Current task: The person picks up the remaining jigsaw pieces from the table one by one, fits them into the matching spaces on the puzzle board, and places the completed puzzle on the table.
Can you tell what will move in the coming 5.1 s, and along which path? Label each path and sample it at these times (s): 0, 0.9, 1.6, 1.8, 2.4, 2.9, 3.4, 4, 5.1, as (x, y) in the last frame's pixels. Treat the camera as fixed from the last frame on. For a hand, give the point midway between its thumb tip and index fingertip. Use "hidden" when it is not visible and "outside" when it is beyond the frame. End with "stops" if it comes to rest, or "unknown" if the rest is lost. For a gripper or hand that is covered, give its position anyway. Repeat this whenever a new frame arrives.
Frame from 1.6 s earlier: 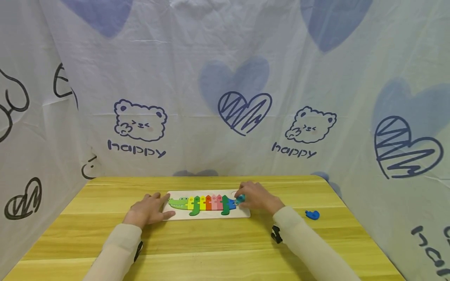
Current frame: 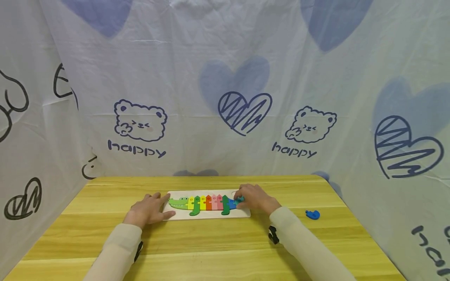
dark blue tail puzzle piece: (312, 215) hidden (310, 212) (312, 213) (302, 214) (300, 214) (299, 213) (284, 204) (254, 193)
right hand: (233, 200) (260, 201) (298, 211) (303, 214) (293, 212) (291, 213) (290, 212) (276, 202) (248, 192)

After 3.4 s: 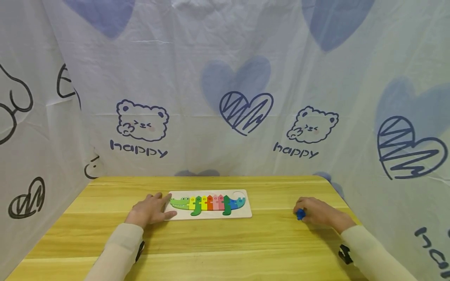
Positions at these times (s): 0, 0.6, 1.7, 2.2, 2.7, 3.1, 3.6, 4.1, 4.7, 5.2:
dark blue tail puzzle piece: (300, 214) (285, 205) (255, 194) (246, 193) (242, 193) stops
right hand: (291, 213) (278, 203) (249, 193) (240, 192) (237, 193) (237, 192) (237, 193) (236, 194) stops

